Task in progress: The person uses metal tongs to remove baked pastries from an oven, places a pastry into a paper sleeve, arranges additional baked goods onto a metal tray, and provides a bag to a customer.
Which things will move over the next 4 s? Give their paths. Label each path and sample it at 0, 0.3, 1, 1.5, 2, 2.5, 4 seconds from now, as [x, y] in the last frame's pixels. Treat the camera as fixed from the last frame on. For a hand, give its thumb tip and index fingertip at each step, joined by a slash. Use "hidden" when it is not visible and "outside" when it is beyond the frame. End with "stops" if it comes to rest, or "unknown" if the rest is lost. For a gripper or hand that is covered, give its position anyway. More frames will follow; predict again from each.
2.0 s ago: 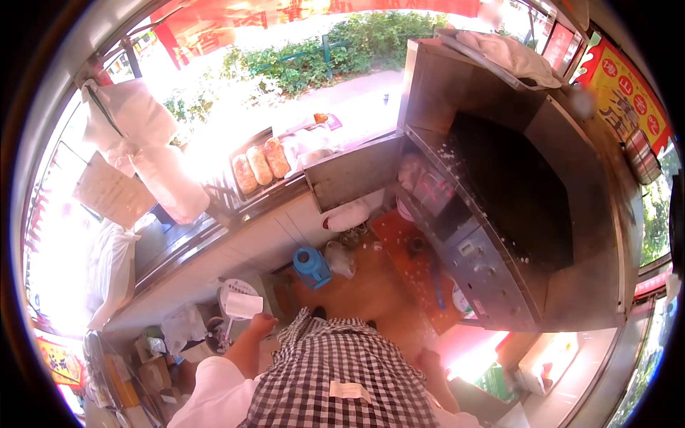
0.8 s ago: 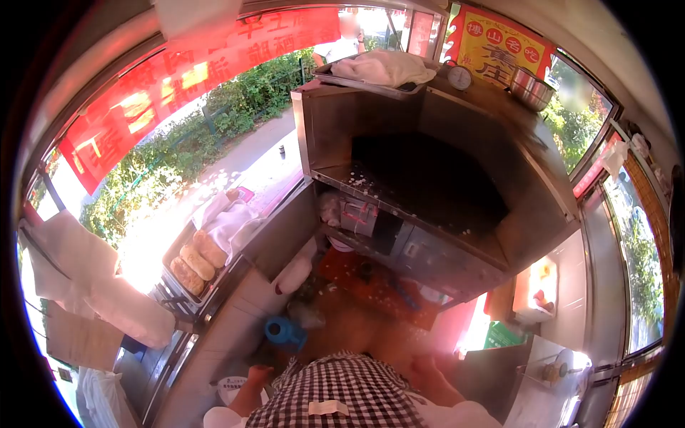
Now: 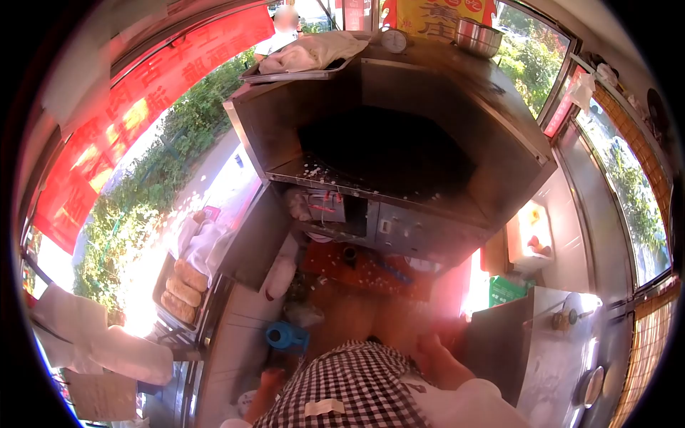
left hand: [286, 371]/[284, 370] [292, 375]/[289, 374] [315, 390]/[313, 393] [306, 398]/[305, 399] [295, 418]/[292, 414] [293, 409]/[289, 406] [336, 412]/[335, 415]
right hand: [413, 341]/[413, 338] [413, 339]/[414, 336] [424, 335]/[424, 333] [424, 338]/[423, 335] [422, 364]/[422, 365] [446, 384]/[443, 388] [462, 345]/[461, 347]

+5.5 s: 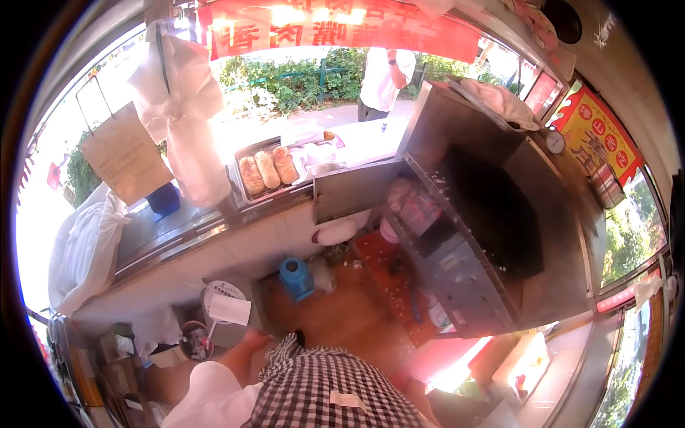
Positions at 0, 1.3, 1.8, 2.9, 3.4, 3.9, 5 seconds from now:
left hand: [271, 338]/[266, 339] [280, 361]/[274, 361] [272, 325]/[268, 325] [242, 331]/[238, 335] [263, 329]/[260, 336] [272, 335]/[270, 343] [274, 339]/[271, 347]
right hand: [409, 379]/[405, 379] [416, 378]/[410, 384] [401, 364]/[395, 375] [382, 336]/[381, 339] [403, 328]/[401, 332] stops

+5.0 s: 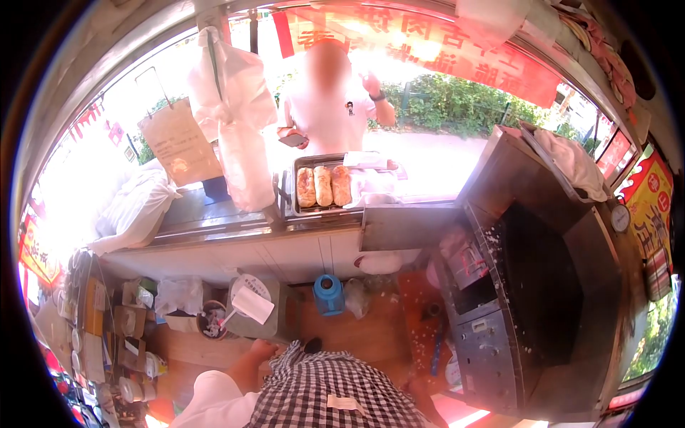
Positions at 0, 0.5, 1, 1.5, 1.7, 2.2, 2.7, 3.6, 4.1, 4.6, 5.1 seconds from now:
left hand: [278, 348]/[273, 353] [278, 347]/[273, 352] [277, 354]/[272, 360] [254, 281]/[250, 283] [243, 211]/[230, 208] [259, 191]/[257, 193] [264, 205]/[261, 206] [279, 341]/[274, 340] [278, 351]/[275, 353] [275, 323]/[272, 326] [277, 330]/[274, 331]

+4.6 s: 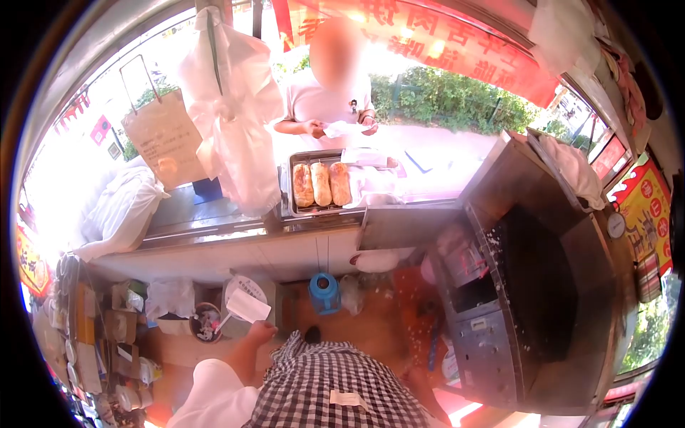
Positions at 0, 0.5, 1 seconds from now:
left hand: [276, 330]/[273, 332] [279, 336]/[275, 337] [283, 347]/[279, 348]

